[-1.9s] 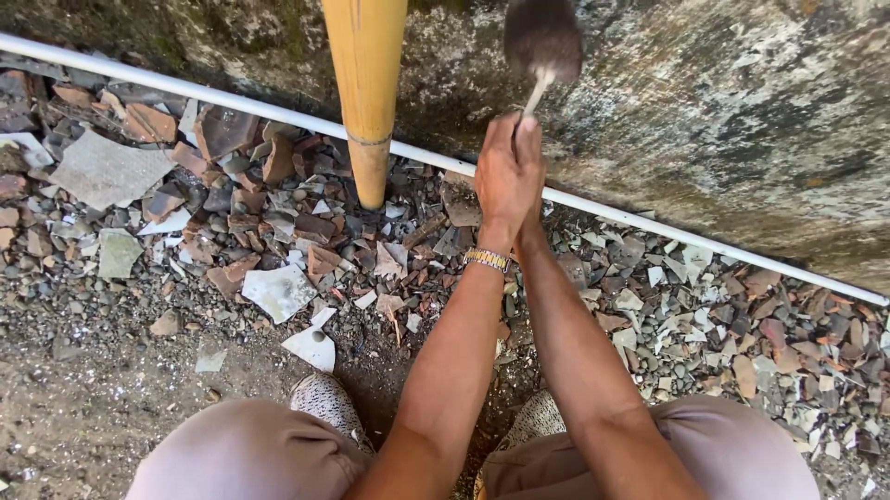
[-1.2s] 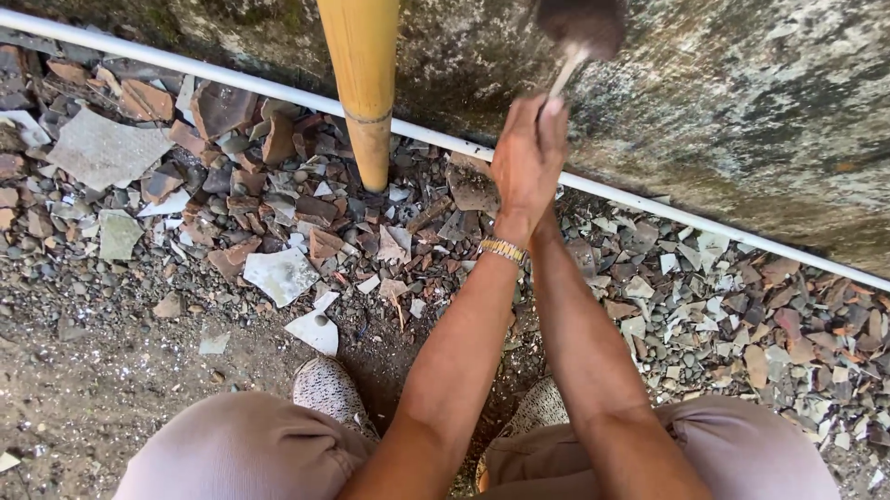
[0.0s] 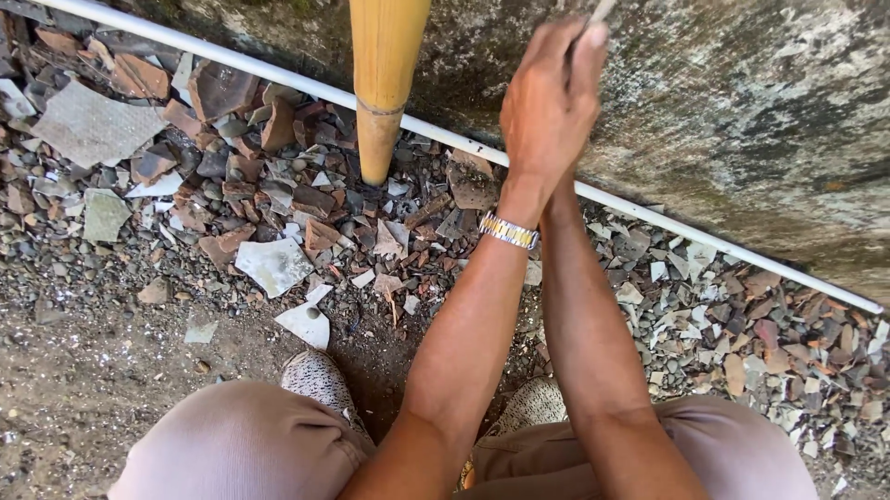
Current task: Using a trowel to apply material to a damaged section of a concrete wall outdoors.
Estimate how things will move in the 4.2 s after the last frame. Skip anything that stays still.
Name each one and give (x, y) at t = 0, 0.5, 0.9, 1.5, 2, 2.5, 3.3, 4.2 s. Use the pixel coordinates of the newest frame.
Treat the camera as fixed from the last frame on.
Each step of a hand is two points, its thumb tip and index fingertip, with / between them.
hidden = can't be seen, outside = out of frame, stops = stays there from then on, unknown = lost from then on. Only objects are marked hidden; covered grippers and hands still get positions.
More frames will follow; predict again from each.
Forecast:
metal trowel: (605, 7) (587, 28) (539, 73) (557, 48) (581, 76) (599, 69) (577, 76) (558, 81)
left hand: (588, 39)/(582, 25) (568, 85)/(569, 82) (536, 121)/(538, 124) (543, 98)/(544, 93) (561, 115)/(570, 120) (585, 98)/(609, 110) (565, 106)/(591, 126) (550, 104)/(572, 128)
right hand: (542, 109)/(528, 94) (547, 114)/(532, 102) (508, 129)/(515, 121) (520, 128)/(532, 114) (559, 134)/(545, 120) (591, 174)/(604, 136) (585, 184)/(599, 162) (579, 181)/(587, 158)

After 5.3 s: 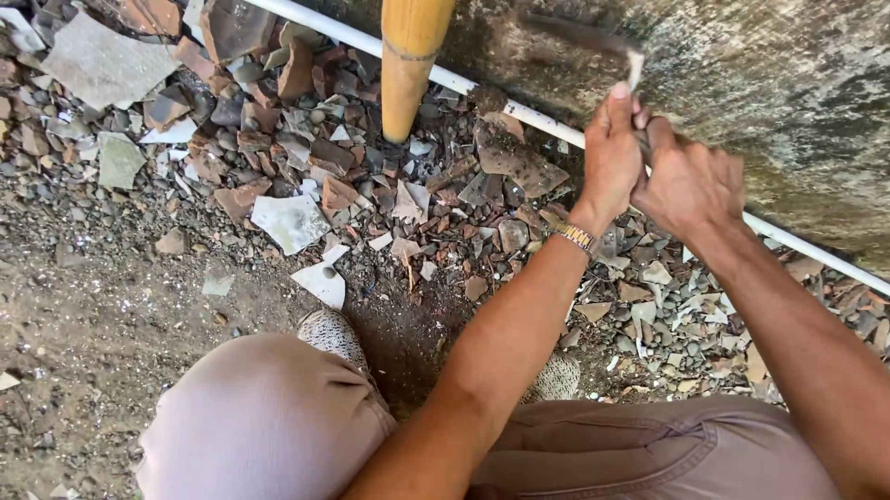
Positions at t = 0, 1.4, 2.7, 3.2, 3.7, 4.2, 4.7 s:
metal trowel: (634, 58) (647, 83) (662, 92) (619, 132) (608, 68) outside outside
left hand: (620, 89)/(642, 118) (639, 109)/(658, 136) (658, 113)/(674, 135) (622, 142)/(637, 165) (601, 95)/(621, 114) outside outside
right hand: (631, 165)/(657, 144) (666, 168)/(681, 160) (672, 168)/(697, 161) (654, 185)/(674, 183) (623, 166)/(636, 153) (523, 45)/(552, 8) (446, 1)/(459, 2)

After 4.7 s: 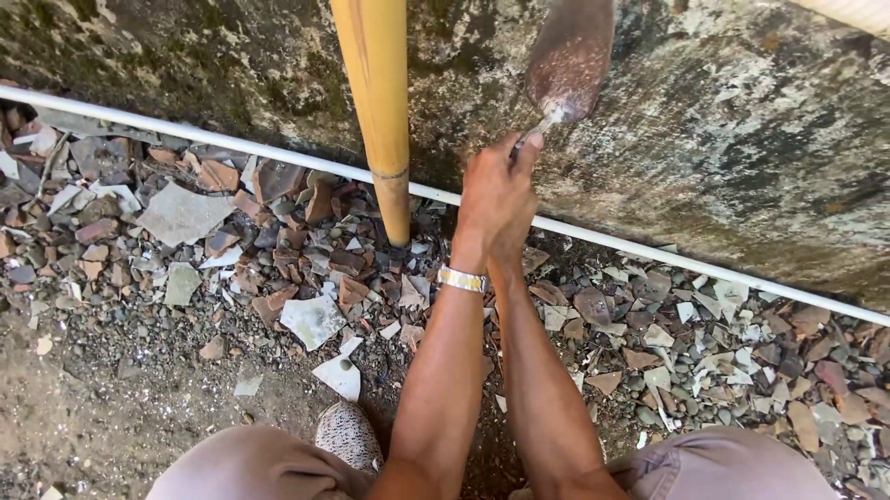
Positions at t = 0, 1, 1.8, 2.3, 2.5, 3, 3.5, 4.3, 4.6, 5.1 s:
metal trowel: (555, 111) (548, 105) (539, 106) (592, 98) (553, 93) (518, 79) (545, 80) (514, 91) (519, 77) (489, 25)
left hand: (536, 142)/(520, 141) (531, 141)/(520, 137) (532, 132)/(522, 156) (588, 134)/(572, 159) (544, 126)/(538, 126) (506, 117)/(518, 124) (519, 111)/(527, 116) (490, 121)/(507, 129) (495, 103)/(514, 111) (511, 78)/(472, 37)
right hand: (481, 163)/(491, 159) (469, 166)/(469, 167) (477, 169)/(475, 163) (487, 171)/(478, 166) (500, 163)/(485, 154) (485, 158)/(478, 165) (482, 157)/(479, 170) (478, 162)/(476, 168) (484, 158)/(489, 150) (488, 74)/(490, 92)

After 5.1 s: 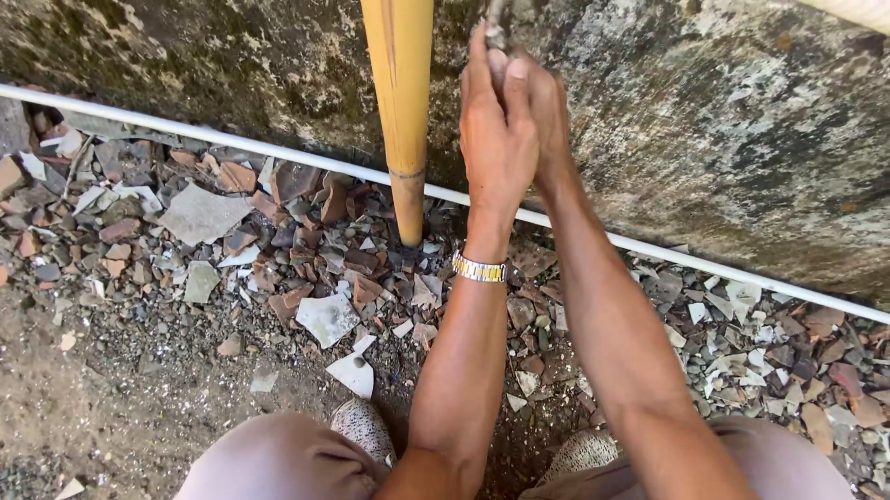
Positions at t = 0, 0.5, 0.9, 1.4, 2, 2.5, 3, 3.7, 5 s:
metal trowel: (496, 14) (490, 33) (500, 38) (490, 47) (496, 32) (506, 59) (536, 73) (556, 57) (518, 173)
left hand: (518, 66)/(480, 26) (505, 41)/(479, 16) (522, 31)/(514, 15) (510, 34)/(497, 28) (500, 98)/(477, 75) (512, 126)/(489, 106) (527, 134)/(506, 118) (554, 108)/(534, 78) (512, 195)/(514, 189)
right hand: (495, 62)/(496, 81) (491, 56)/(492, 42) (499, 69)/(499, 54) (496, 55)/(494, 50) (492, 103)/(492, 87) (501, 135)/(506, 104) (518, 138)/(529, 115) (541, 108)/(548, 89) (521, 213)/(530, 200)

